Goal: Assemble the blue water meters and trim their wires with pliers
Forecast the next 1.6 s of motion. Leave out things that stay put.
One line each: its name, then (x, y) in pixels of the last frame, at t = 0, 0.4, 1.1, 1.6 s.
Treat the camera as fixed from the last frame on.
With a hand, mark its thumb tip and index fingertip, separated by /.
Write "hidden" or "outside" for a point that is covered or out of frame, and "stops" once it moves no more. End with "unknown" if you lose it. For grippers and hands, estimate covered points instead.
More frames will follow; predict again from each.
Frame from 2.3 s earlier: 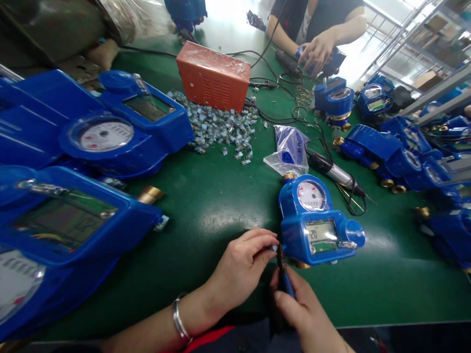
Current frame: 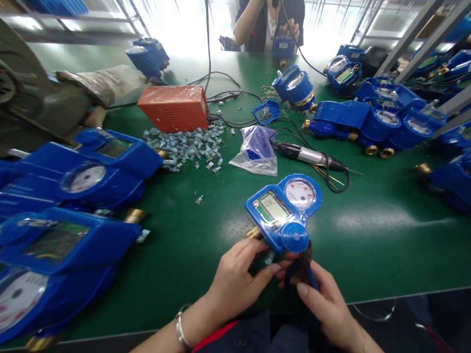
blue-handled cutting pliers: (305, 271) (286, 281) (279, 277) (278, 278)
left hand: (273, 267)/(270, 255) (268, 261)/(270, 258) (265, 260)/(271, 255) (263, 260)/(271, 255)
right hand: (299, 287)/(287, 263) (287, 307)/(274, 301) (275, 292)/(270, 296) (268, 290)/(270, 296)

